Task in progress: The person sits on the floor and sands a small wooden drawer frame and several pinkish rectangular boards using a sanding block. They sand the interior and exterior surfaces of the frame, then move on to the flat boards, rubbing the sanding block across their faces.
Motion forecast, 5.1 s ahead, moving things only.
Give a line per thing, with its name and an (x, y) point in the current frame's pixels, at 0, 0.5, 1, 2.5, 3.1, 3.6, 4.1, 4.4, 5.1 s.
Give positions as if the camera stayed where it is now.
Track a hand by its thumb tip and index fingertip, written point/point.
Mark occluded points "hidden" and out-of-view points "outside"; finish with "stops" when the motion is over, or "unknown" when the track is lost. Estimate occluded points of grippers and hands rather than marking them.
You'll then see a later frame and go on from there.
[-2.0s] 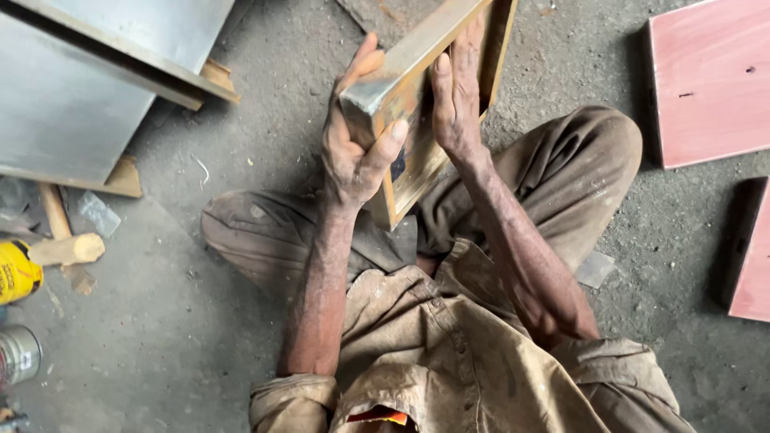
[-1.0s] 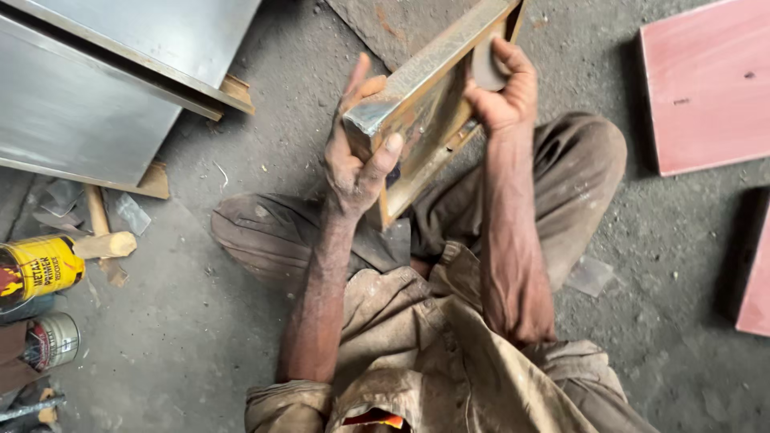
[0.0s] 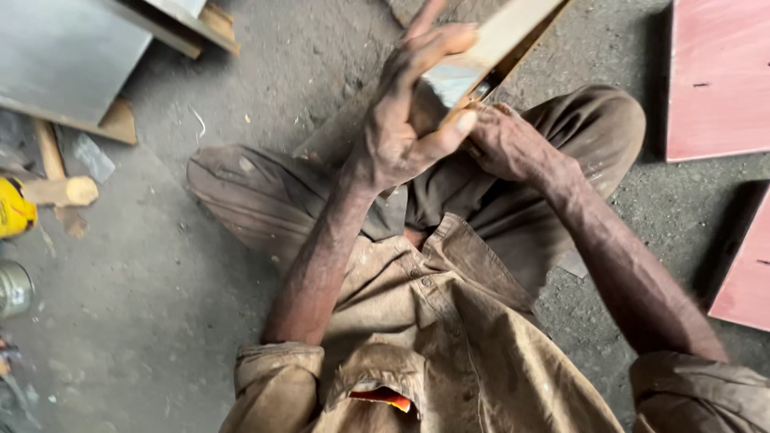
shallow metal tray panel with streaked pink face: (475, 72) (459, 70) (445, 81) (445, 74) (444, 66) stops
brown piece of sandpaper: hidden hidden (444, 134) (502, 134) (495, 134) (458, 138) (525, 125) (521, 128) (530, 138)
left hand: (463, 118)/(451, 38) (461, 97)/(439, 4) (412, 55)/(406, 12) (406, 64)/outside (409, 54)/outside (403, 65)/(440, 5) (410, 57)/(454, 6) (411, 66)/(459, 17) (405, 61)/(450, 6)
right hand: (475, 136)/(464, 124) (457, 155)/(442, 148) (457, 176)/(461, 137) (479, 75)/(413, 83) (485, 81)/(435, 92) (499, 56)/(413, 83) (518, 40)/(435, 88) (511, 61)/(436, 86) (520, 72)/(435, 73)

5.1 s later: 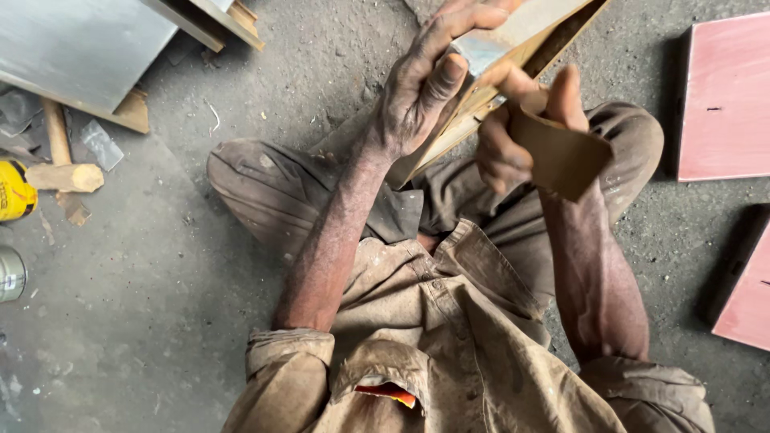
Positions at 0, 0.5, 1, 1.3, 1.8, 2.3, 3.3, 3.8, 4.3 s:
shallow metal tray panel with streaked pink face: (487, 78) (504, 79) (478, 88) (479, 85) (487, 87) (491, 85) (479, 87) (478, 77) (481, 70)
brown piece of sandpaper: (559, 154) (489, 142) (575, 183) (485, 203) (454, 225) (454, 221) (631, 233) (564, 180) hidden
left hand: (451, 72)/(494, 23) (455, 67)/(499, 18) (435, 48)/(466, 18) (436, 50)/(461, 37) (484, 103)/(494, 22) (486, 93)/(500, 19) (433, 31)/outside (461, 53)/outside (455, 79)/(443, 11)
right hand: (556, 89)/(468, 84) (539, 72)/(474, 99) (593, 109)/(503, 113) (490, 155)/(442, 152) (436, 194)/(422, 167) (431, 206)/(419, 183) (619, 177)/(644, 157) (591, 180)/(592, 154) (505, 26)/outside

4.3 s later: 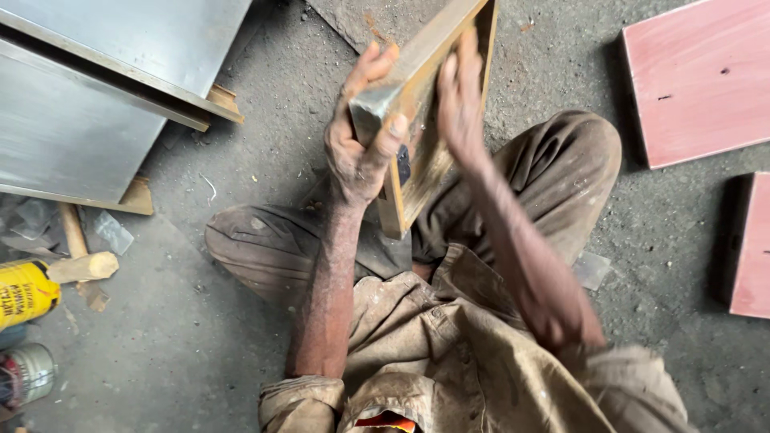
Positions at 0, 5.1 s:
right hand: (445, 64)/(455, 27) (572, 99)/(561, 93)

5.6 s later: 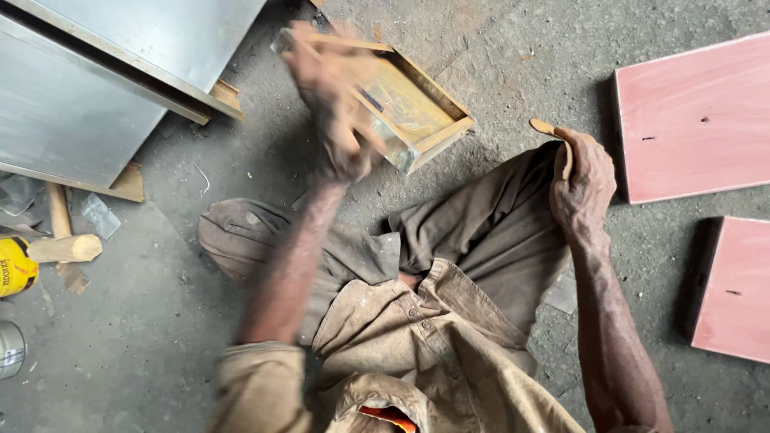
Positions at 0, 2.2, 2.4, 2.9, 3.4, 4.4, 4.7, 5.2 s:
shallow metal tray panel with streaked pink face: (383, 102) (426, 105) (421, 73) outside (357, 4) (482, 284) (471, 289) (449, 273)
brown piece of sandpaper: (556, 136) (698, 16) (643, 4) hidden hidden (359, 123) (349, 127) (318, 144)
left hand: (360, 115)/(316, 37) (349, 109)/(363, 116) (327, 106)/(340, 100) (239, 88)/(270, 31) (203, 157)/(200, 69) (551, 397)/(524, 359) (448, 377)/(514, 338) (554, 383)/(529, 341)
right hand: (565, 147)/(562, 131) (738, 18)/(725, 4) outside unknown

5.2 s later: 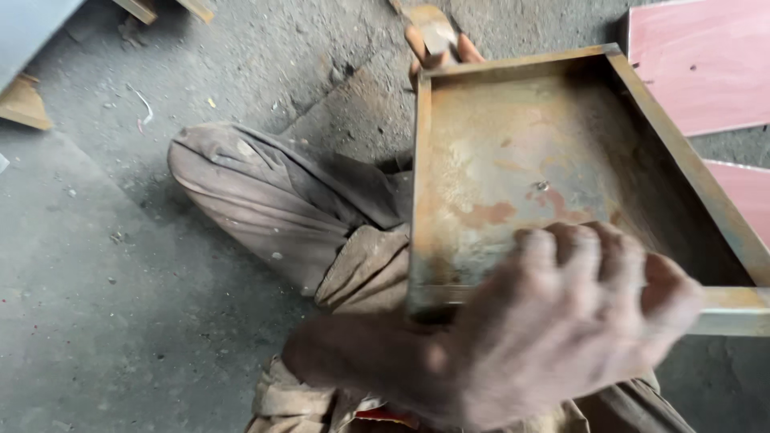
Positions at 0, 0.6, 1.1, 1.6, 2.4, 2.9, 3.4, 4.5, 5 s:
shallow metal tray panel with streaked pink face: (565, 190) (547, 64) (418, 29) (405, 52) (417, 62) (418, 68) (424, 76) stops
brown piece of sandpaper: (431, 26) outside (581, 58) (480, 65) hidden hidden hidden hidden hidden
left hand: (679, 288)/(649, 252) (509, 214)/(478, 168) (332, 43)/(332, 33) (308, 62)/(336, 45) (321, 82)/(342, 65) (331, 84)/(353, 71) (345, 92)/(344, 82) (350, 104)/(346, 94) (346, 104)/(343, 95)
right hand: (567, 226)/(548, 235) (563, 6)/outside (578, 74)/(606, 24) (485, 59)/(507, 31) (380, 115)/(392, 63) (404, 73)/(415, 39) (411, 8)/outside (374, 50)/(370, 10) (372, 36)/outside

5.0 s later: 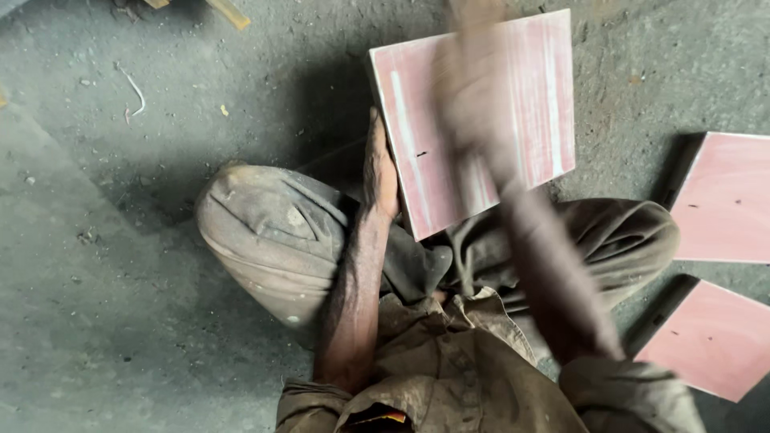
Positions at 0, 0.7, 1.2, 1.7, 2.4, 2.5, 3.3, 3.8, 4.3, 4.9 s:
left hand: (382, 128)/(377, 109) (375, 121)/(374, 99) (367, 109)/(373, 84) (358, 110)/(370, 83) (383, 123)/(377, 86) (382, 121)/(374, 89) (376, 125)/(373, 106) (368, 125)/(380, 106) (365, 123)/(381, 107) (381, 122)/(380, 101)
right hand: (435, 69)/(450, 25) (491, 116)/(511, 87) (435, 184)/(444, 155) (462, 167)/(475, 140) (420, 158)/(430, 113) (464, 127)/(485, 86) (477, 43)/(506, 0) (425, 72)/(443, 23) (443, 77)/(446, 25) (469, 34)/outside

